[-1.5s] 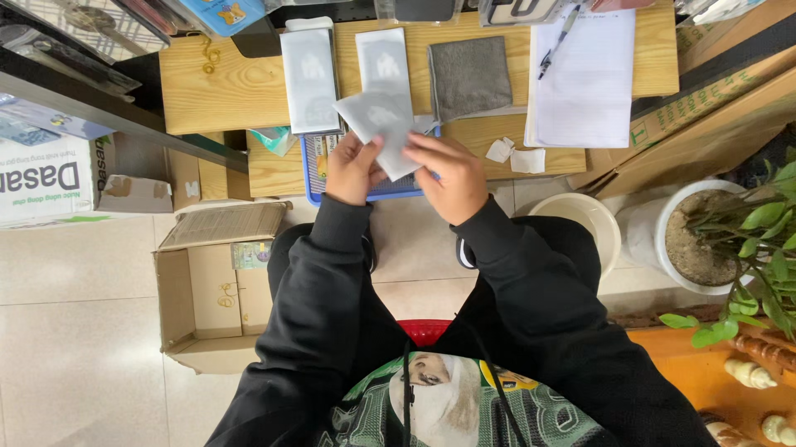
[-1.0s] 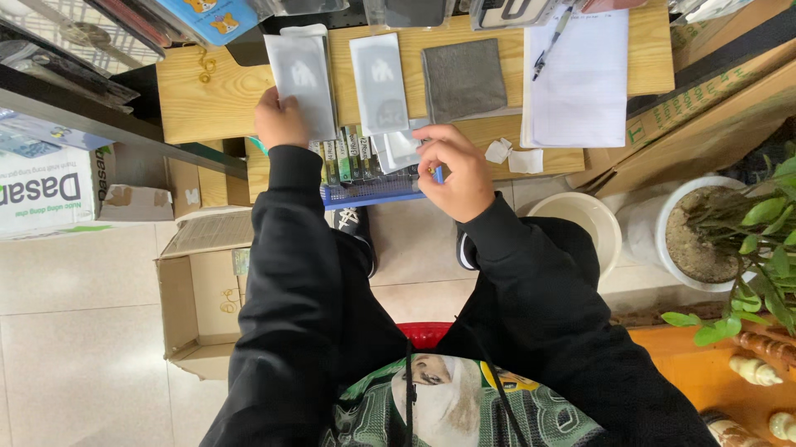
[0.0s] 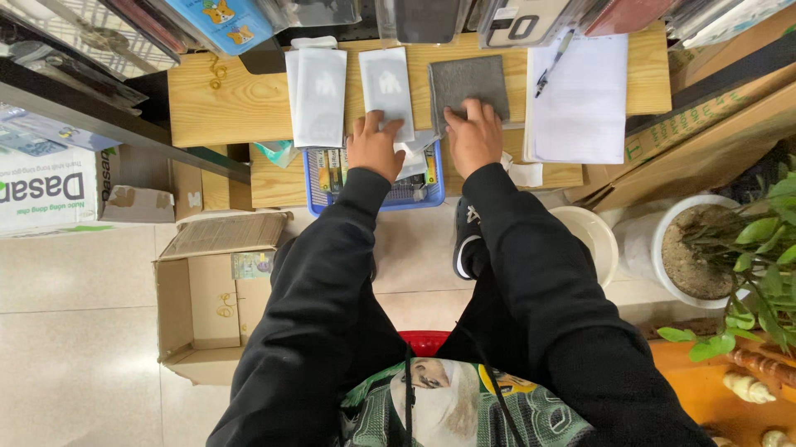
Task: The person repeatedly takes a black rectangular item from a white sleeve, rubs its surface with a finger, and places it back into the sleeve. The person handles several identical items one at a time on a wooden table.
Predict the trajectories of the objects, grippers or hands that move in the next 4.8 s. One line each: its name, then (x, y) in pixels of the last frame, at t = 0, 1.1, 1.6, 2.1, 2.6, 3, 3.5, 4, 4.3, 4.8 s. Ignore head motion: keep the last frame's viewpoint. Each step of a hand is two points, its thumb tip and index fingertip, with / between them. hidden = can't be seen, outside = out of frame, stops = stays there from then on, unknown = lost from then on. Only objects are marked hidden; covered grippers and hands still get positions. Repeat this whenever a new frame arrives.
white translucent sleeve: (387, 92) (389, 105) (392, 109) (389, 109) (413, 111) (413, 139) (412, 142) (413, 142) (402, 136) (406, 174)
left hand: (403, 159)/(401, 128) (382, 133)/(379, 138) (372, 131)/(369, 135) (372, 126)/(369, 131) (358, 121)/(351, 120) (348, 118)/(298, 84) (345, 111)/(296, 91) (343, 108)/(304, 89) (346, 106)/(300, 78) (364, 163)/(433, 152)
right hand: (449, 132)/(447, 115) (436, 139)/(433, 150) (416, 147)/(425, 132) (400, 149)/(404, 135) (418, 150)/(416, 150) (425, 182)/(424, 185) (424, 184)/(423, 187) (423, 183)/(422, 186) (420, 183)/(416, 186) (424, 208)/(419, 214)

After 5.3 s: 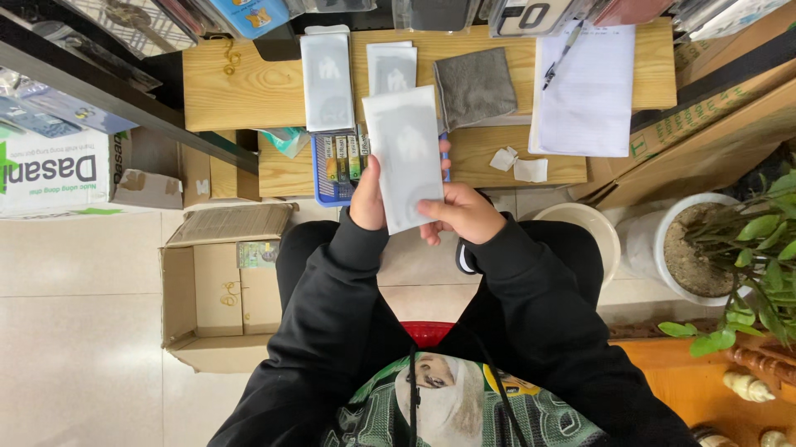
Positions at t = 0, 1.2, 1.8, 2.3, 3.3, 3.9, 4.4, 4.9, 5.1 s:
white translucent sleeve: (407, 159) (454, 210) (469, 238) (466, 249) (419, 217) (404, 207) (371, 185) (418, 209) (418, 210)
black screen protector with gorilla logo: hidden (483, 162) (507, 169) (544, 159) (428, 188) (423, 177) (386, 158) (439, 200) (441, 203)
left hand: (370, 151)/(433, 142) (458, 205)/(477, 201) (469, 226)/(505, 238) (467, 240)/(501, 250) (397, 165)/(464, 186) (388, 158)/(429, 154) (349, 147)/(410, 141) (423, 184)/(458, 185) (429, 183)/(466, 193)
right hand: (418, 210)/(420, 223) (498, 155)/(495, 159) (553, 147)/(494, 129) (615, 127)/(568, 105) (482, 178)/(473, 126) (426, 231)/(407, 179) (393, 266)/(369, 229) (470, 203)/(449, 151) (479, 195)/(464, 136)

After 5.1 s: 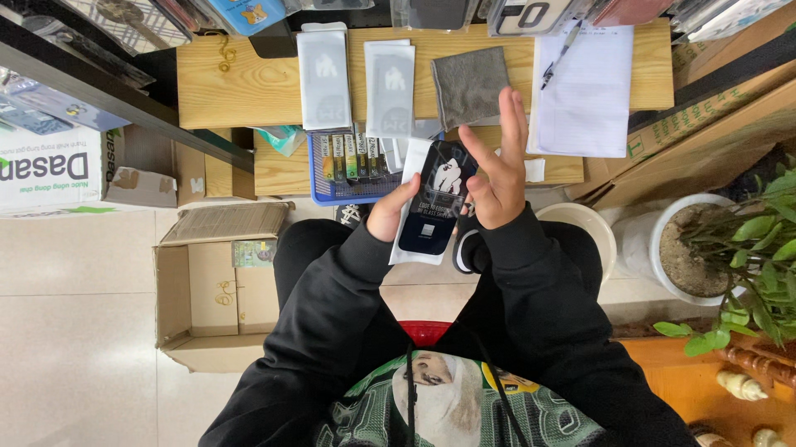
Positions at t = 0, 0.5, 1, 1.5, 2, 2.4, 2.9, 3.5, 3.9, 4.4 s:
white translucent sleeve: (413, 205) (374, 187) (412, 205) (413, 204) (386, 191) (410, 206) (410, 205) (408, 207) (401, 193) (373, 181)
black screen protector with gorilla logo: (437, 197) (393, 162) (430, 197) (430, 192) (405, 171) (429, 197) (430, 198) (427, 191) (415, 182) (378, 163)
left hand: (424, 178)/(462, 188) (357, 145)/(411, 143) (417, 176)/(453, 185) (416, 163)/(461, 178) (375, 159)/(424, 144) (407, 186)/(446, 193) (415, 188)/(442, 191) (402, 172)/(436, 173) (389, 169)/(427, 165) (358, 154)/(406, 152)
right hand: (474, 189)/(459, 130) (396, 270)/(367, 228) (443, 228)/(416, 173) (467, 214)/(455, 143) (400, 263)/(371, 221) (445, 220)/(419, 166) (468, 193)/(471, 125) (459, 196)/(464, 126) (446, 224)/(440, 145) (423, 253)/(404, 184)

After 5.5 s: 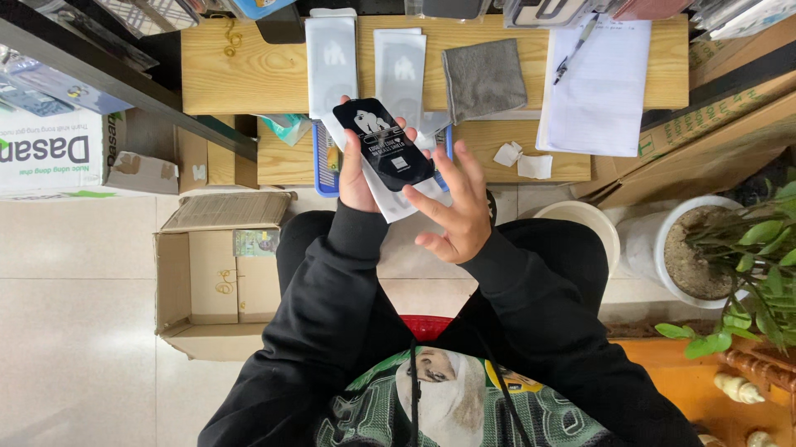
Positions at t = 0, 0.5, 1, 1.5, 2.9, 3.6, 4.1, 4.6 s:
white translucent sleeve: (378, 170) (376, 172) (373, 169) (401, 177) (415, 168) (417, 168) (415, 168) (409, 167)
black screen protector with gorilla logo: (384, 144) (382, 147) (389, 149) (421, 174) (476, 181) (475, 181) (471, 181) (467, 180)
left hand: (340, 133)/(395, 114) (341, 129)/(398, 117) (368, 138)/(386, 118) (410, 166)/(411, 118) (440, 179)/(410, 118) (443, 183)/(417, 123) (445, 179)/(421, 128) (431, 163)/(410, 124)
right hand: (420, 250)/(405, 196) (430, 249)/(410, 198) (422, 265)/(400, 218) (438, 244)/(411, 197) (523, 166)/(462, 136) (528, 155)/(464, 131) (524, 143)/(460, 128) (493, 163)/(469, 128)

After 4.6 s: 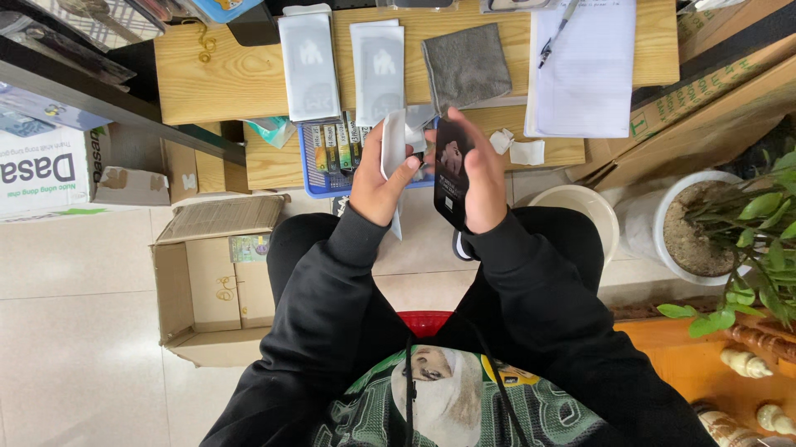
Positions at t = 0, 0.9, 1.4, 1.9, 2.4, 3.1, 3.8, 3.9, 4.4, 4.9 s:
white translucent sleeve: (393, 164) (393, 163) (390, 175) (408, 148) (409, 154) (409, 155) (418, 168) (419, 168) (421, 165) (423, 160)
black screen protector with gorilla logo: (451, 174) (474, 179) (478, 166) (473, 147) (478, 150) (455, 185) (452, 176) (452, 176) (492, 162) (524, 136)
left hand: (414, 159)/(391, 119) (401, 153)/(393, 123) (360, 153)/(423, 150) (403, 158)/(408, 159) (398, 159)/(404, 153) (400, 158)/(407, 154) (413, 171)/(421, 164) (412, 172)/(421, 167) (413, 172)/(422, 154) (409, 171)/(415, 160)
right hand: (475, 155)/(450, 121) (515, 130)/(464, 112) (521, 137)/(473, 110) (437, 165)/(489, 105) (446, 176)/(503, 110) (451, 207)/(478, 129) (433, 201)/(462, 128) (431, 196)/(463, 125) (541, 141)/(528, 98) (607, 123)/(568, 94)

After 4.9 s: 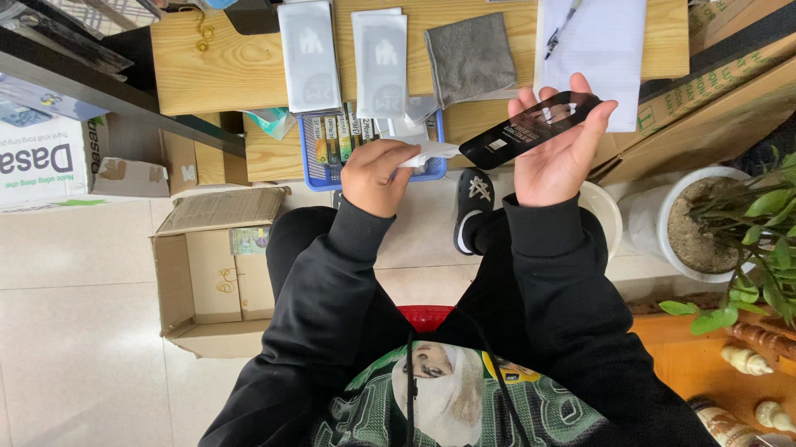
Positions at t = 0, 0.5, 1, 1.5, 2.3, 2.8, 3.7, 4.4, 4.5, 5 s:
white translucent sleeve: (425, 153) (415, 146) (416, 142) (417, 145) (431, 166) (460, 161) (432, 182) (429, 139) stops
black screen protector with gorilla logo: (530, 129) (508, 134) (512, 129) (510, 129) (502, 133) (493, 131) hidden hidden hidden hidden
left hand: (411, 164)/(417, 152) (414, 164)/(420, 158) (405, 156)/(412, 154) (410, 162)/(418, 159) (430, 172)/(438, 165) (449, 181)/(452, 179) (413, 153)/(426, 167) (424, 153)/(389, 138) (424, 154)/(390, 141) (409, 145)/(385, 141)
right hand: (616, 116)/(576, 86) (583, 112)/(547, 102) (590, 108)/(561, 105) (586, 108)/(562, 105) (556, 110)/(560, 101) (496, 121)/(517, 99) (433, 170)/(444, 135) (436, 152)/(470, 138) (437, 152)/(475, 137) (447, 144)/(467, 135)

